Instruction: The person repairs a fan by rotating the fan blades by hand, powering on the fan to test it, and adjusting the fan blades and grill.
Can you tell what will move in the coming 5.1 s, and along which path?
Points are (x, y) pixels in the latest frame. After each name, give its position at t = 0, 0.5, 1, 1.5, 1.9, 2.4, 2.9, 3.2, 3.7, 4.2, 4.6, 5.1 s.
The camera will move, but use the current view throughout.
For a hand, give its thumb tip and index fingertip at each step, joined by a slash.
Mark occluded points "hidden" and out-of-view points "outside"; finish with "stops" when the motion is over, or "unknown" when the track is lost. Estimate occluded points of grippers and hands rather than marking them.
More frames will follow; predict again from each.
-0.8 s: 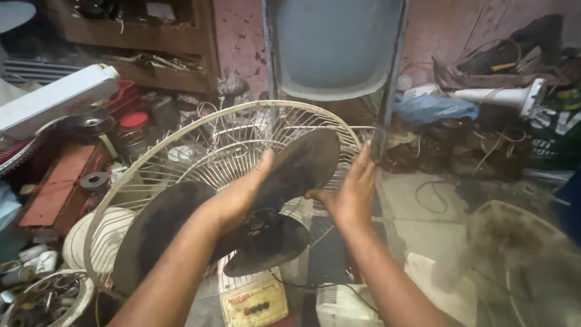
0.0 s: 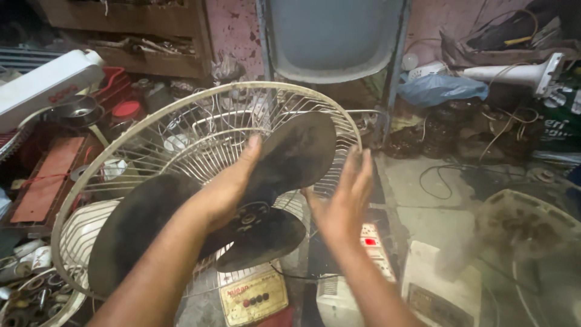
black three-blade fan propeller: (247, 216) (242, 218) (239, 223) (239, 227) (246, 221) (245, 219) (247, 213) (252, 215) (249, 219) (235, 235) (238, 227) (243, 217)
table fan with cream wire grill: (213, 186) (215, 184) (211, 183) (211, 183) (211, 183) (211, 183) (212, 186) (216, 188) (223, 192) (235, 193) (220, 198) (220, 198)
left hand: (252, 141)/(269, 152) (249, 143)/(260, 150) (253, 136)/(263, 150) (260, 142)/(274, 157) (250, 143)/(264, 158) (242, 139)/(254, 151) (274, 138)/(269, 170) (287, 145)/(283, 181) (279, 141)/(274, 185) (161, 271)/(148, 270) (164, 179)/(176, 174) (240, 133)/(243, 182)
right hand: (306, 189)/(360, 148) (266, 182)/(274, 195) (260, 180)/(279, 199) (262, 183)/(278, 200) (260, 184)/(280, 198) (292, 179)/(342, 166) (259, 189)/(324, 169) (265, 188)/(319, 164) (274, 187)/(328, 166) (276, 190)/(276, 149) (288, 204)/(303, 167) (328, 155)/(396, 112)

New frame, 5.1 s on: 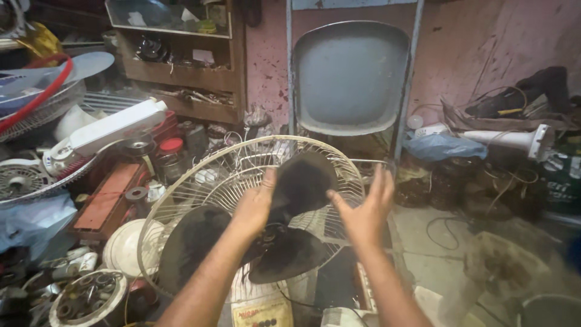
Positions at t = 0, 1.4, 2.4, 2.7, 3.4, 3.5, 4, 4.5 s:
black three-blade fan propeller: (265, 234) (264, 238) (271, 242) (269, 243) (270, 245) (269, 247) (256, 230) (259, 239)
table fan with cream wire grill: (252, 214) (252, 214) (251, 218) (248, 220) (250, 223) (250, 222) (242, 208) (255, 219)
left hand: (270, 172)/(266, 208) (286, 177)/(282, 210) (297, 179)/(289, 214) (300, 182)/(290, 213) (308, 192)/(300, 213) (306, 189)/(297, 213) (286, 202)/(286, 188) (171, 249)/(163, 248)
right hand: (332, 192)/(381, 165) (324, 208)/(330, 214) (329, 204)/(301, 207) (327, 204)/(303, 204) (329, 205)/(300, 202) (330, 206)/(302, 201) (326, 226)/(316, 233) (272, 227)/(278, 199)

